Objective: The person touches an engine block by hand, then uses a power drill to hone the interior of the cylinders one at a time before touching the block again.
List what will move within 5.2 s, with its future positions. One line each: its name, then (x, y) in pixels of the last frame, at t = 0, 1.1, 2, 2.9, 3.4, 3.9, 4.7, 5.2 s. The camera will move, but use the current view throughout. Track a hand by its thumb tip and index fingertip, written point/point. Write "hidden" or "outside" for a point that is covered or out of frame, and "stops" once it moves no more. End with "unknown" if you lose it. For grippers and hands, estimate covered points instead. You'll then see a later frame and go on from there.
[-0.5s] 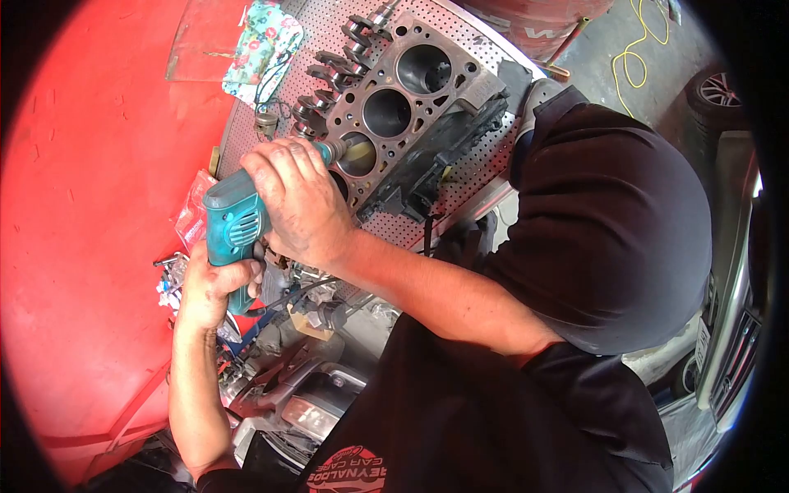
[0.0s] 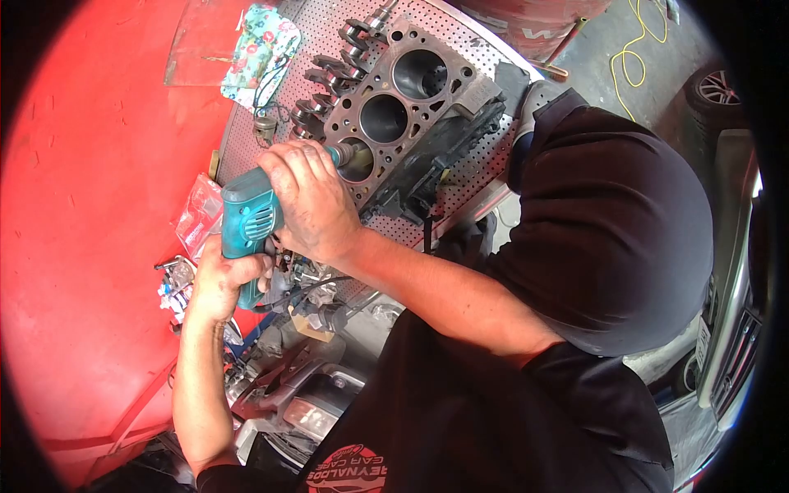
teal power drill with honing attachment: (259, 207) (308, 190) (302, 380) (337, 364) (354, 364) (369, 358) (381, 359) (382, 357)
left hand: (264, 266)/(270, 249) (312, 234)/(317, 227) (295, 382)/(303, 346) (317, 373)/(337, 340) (336, 374)/(352, 342) (353, 368)/(365, 336) (366, 369)/(377, 336) (367, 368)/(377, 335)
right hand: (279, 216)/(262, 157) (321, 207)/(315, 146) (317, 397)/(302, 408) (357, 137)/(338, 104) (346, 146)/(330, 111) (346, 100)/(347, 136) (335, 116)/(341, 138) (346, 117)/(351, 132)

